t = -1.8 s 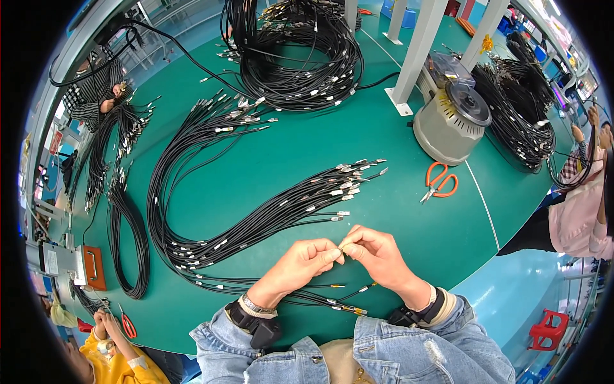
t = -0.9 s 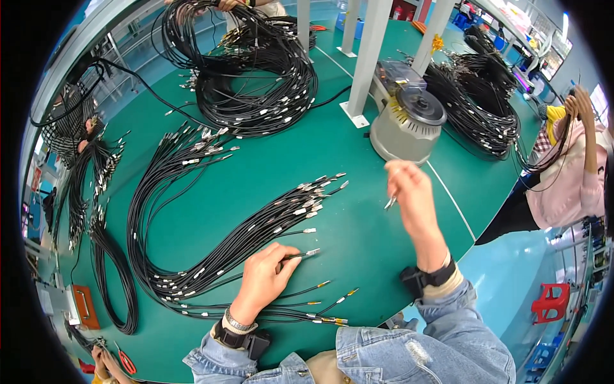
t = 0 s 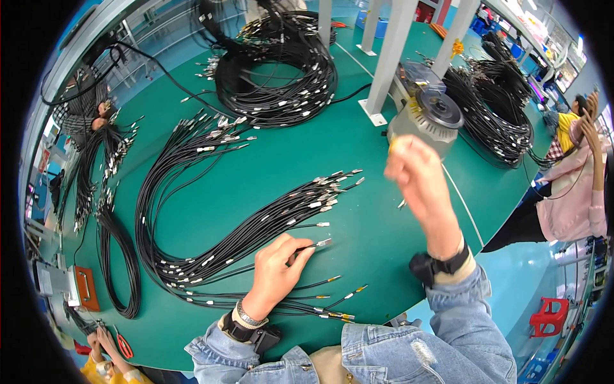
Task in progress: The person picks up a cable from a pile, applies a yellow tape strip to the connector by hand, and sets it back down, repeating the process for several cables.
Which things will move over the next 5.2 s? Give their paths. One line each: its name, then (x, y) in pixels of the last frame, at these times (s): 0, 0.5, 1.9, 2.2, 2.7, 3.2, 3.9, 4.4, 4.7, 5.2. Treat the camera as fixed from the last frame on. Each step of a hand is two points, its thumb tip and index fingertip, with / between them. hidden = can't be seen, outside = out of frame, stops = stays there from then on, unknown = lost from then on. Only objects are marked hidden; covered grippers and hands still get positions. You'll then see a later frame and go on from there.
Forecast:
black cable with metal connector: (319, 244) (320, 247) (327, 250) (324, 248) (321, 246) (320, 249) (320, 251) (319, 254) stops
yellow tape strip: (393, 144) (324, 256) (327, 254) (324, 253) (321, 250) (319, 250) (320, 251) (319, 254) (319, 257) (314, 256)
left hand: (309, 251)/(307, 245) (313, 254)/(312, 250) (313, 259)/(319, 251) (309, 258)/(319, 248) (308, 255)/(315, 245) (311, 255)/(309, 254) (311, 258)/(308, 260) (311, 258)/(317, 267) (313, 259)/(319, 269) (308, 255)/(313, 272)
right hand: (396, 147)/(399, 156) (325, 261)/(326, 262) (327, 255)/(327, 258) (326, 256)/(323, 254) (323, 258)/(321, 256) (323, 257)/(322, 258) (323, 258)/(322, 257) (323, 261)/(325, 258) (324, 258)/(323, 255) (327, 252)/(321, 249)

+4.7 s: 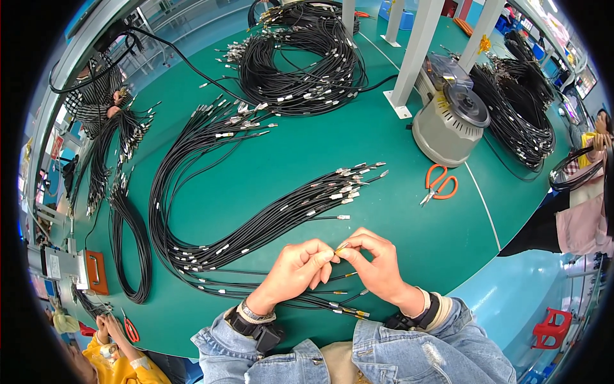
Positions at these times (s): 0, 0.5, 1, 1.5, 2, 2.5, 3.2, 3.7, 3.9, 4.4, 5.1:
black cable with metal connector: (338, 251) (334, 249) (336, 252) (351, 299) stops
black cable with metal connector: hidden hidden hidden (315, 217) (295, 225) (350, 229) (341, 231) (338, 231) (342, 232) (347, 237) (350, 237)
yellow tape strip: (338, 251) (333, 249) (336, 252) (352, 299) stops
yellow tape strip: hidden hidden hidden hidden hidden hidden (442, 103) (425, 126) (379, 214) (350, 244) (349, 239)
left hand: (330, 252)/(336, 262) (326, 247)/(329, 265) (339, 256)/(336, 255) (300, 230)/(297, 225) (291, 232)/(289, 231) (340, 240)/(336, 232) (337, 241)/(334, 236) (332, 239)/(332, 232) (334, 242)/(336, 229) (340, 245)/(341, 233) (341, 246)/(345, 236)
right hand: (342, 251)/(341, 248) (346, 245)/(339, 242) (346, 250)/(337, 248) (358, 252)/(357, 249) (363, 222)/(362, 218) (363, 225)/(355, 224) (447, 110)/(445, 117) (429, 123)/(427, 129) (379, 222)/(378, 227) (350, 246)/(353, 249) (350, 242)/(354, 248)

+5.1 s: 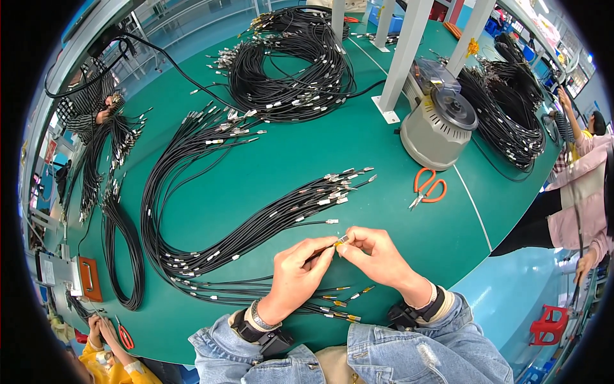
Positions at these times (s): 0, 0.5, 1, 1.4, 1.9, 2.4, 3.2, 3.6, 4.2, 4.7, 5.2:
black cable with metal connector: (339, 242) (340, 243) (337, 240) (335, 238) (333, 241) (335, 245) (334, 249) (333, 258) (336, 248) (339, 252) (352, 266)
yellow tape strip: (338, 244) (339, 245) (335, 244) (334, 243) (334, 243) (335, 245) (334, 250) (333, 258) (336, 248) (339, 252) (353, 265)
left hand: (330, 251)/(333, 241) (330, 254)/(334, 241) (324, 248)/(328, 238) (324, 246)/(327, 238) (326, 248)/(321, 248) (327, 250)/(324, 254) (325, 249)/(331, 264) (326, 253)/(328, 272) (331, 247)/(339, 258) (335, 251)/(339, 262) (301, 233)/(301, 224)
right hand: (338, 247)/(342, 253) (340, 247)/(344, 253) (339, 250)/(334, 247) (336, 253)/(332, 246) (338, 251)/(336, 252) (338, 250)/(337, 251) (336, 253)/(338, 251) (336, 254)/(330, 254) (347, 243)/(336, 243) (345, 249)/(340, 249) (359, 248)/(360, 246)

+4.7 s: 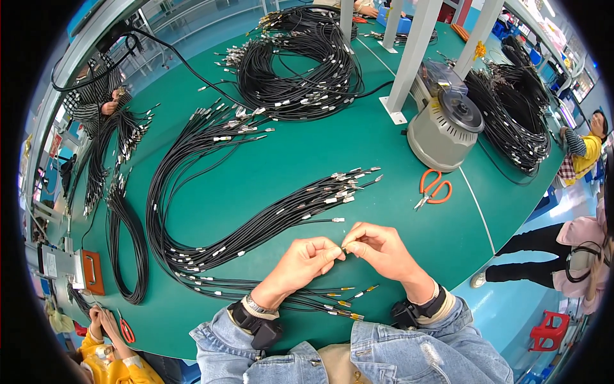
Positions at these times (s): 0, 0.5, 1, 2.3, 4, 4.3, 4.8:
black cable with metal connector: (343, 251) (354, 265) stops
black cable with metal connector: hidden (335, 218) (339, 233) stops
yellow tape strip: (343, 251) (356, 264) stops
yellow tape strip: hidden hidden hidden hidden (460, 101) (464, 104) (352, 248)
left hand: (340, 249)/(343, 260) (307, 231)/(307, 222) (310, 241)/(307, 235) (344, 248)/(342, 240) (337, 251)/(336, 245) (336, 248)/(336, 240) (334, 248)/(332, 235)
right hand: (350, 247)/(345, 247) (364, 247)/(364, 245) (341, 234)/(344, 230) (353, 235)/(344, 234) (459, 111)/(462, 101) (470, 112)/(476, 99) (355, 252)/(358, 250)

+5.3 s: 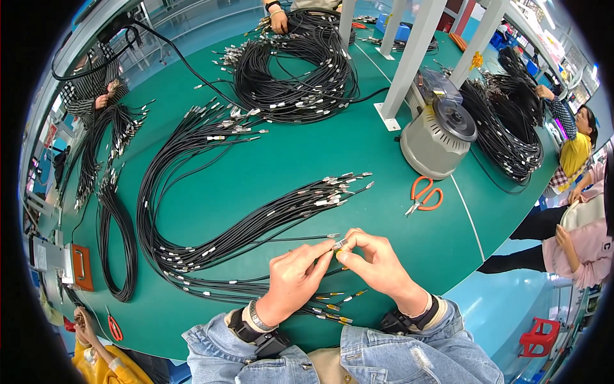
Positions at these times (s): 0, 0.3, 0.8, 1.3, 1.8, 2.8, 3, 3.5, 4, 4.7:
left hand: (328, 254)/(330, 242) (328, 254)/(333, 244) (327, 254)/(332, 245) (325, 256)/(335, 246) (318, 252)/(325, 238) (322, 254)/(320, 257) (323, 253)/(322, 259) (322, 253)/(329, 265) (324, 255)/(330, 270) (332, 256)/(336, 268)
right hand: (339, 258)/(343, 259) (338, 256)/(343, 259) (339, 255)/(342, 259) (340, 255)/(338, 256) (335, 260)/(329, 244) (334, 256)/(334, 254) stops

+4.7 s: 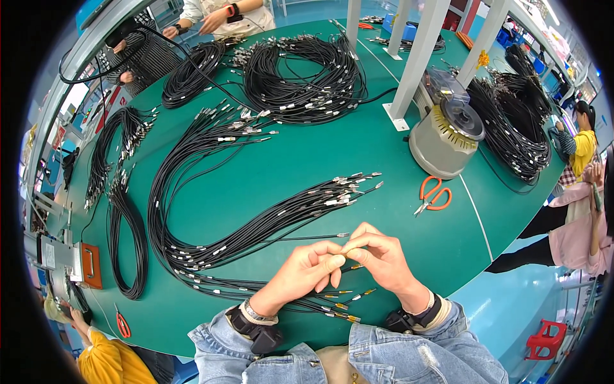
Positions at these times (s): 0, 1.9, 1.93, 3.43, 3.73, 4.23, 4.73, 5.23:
black cable with metal connector: (343, 254) (354, 263) (354, 263) (354, 263) (354, 263) (354, 263) hidden hidden
black cable with metal connector: (341, 235) (335, 233) (335, 230) (331, 232) (331, 229) (321, 229) (323, 237) (321, 236)
yellow tape strip: (343, 254) (355, 263) (355, 263) (355, 263) (355, 263) (355, 263) hidden hidden
yellow tape strip: hidden (482, 142) (482, 142) (483, 134) (488, 126) (358, 229) (321, 238) (320, 238)
left hand: (342, 255)/(345, 267) (315, 239)/(312, 234) (315, 238)/(312, 234) (318, 237)/(316, 234) (318, 234)/(316, 231) (314, 242)/(310, 241) (316, 245)/(315, 240) (316, 249)/(313, 244)
right hand: (351, 254)/(344, 250) (497, 152)/(491, 151) (498, 149)/(492, 148) (486, 133)/(484, 135) (493, 126)/(489, 128) (361, 232)/(362, 232) (326, 244)/(326, 244) (324, 243)/(322, 242)

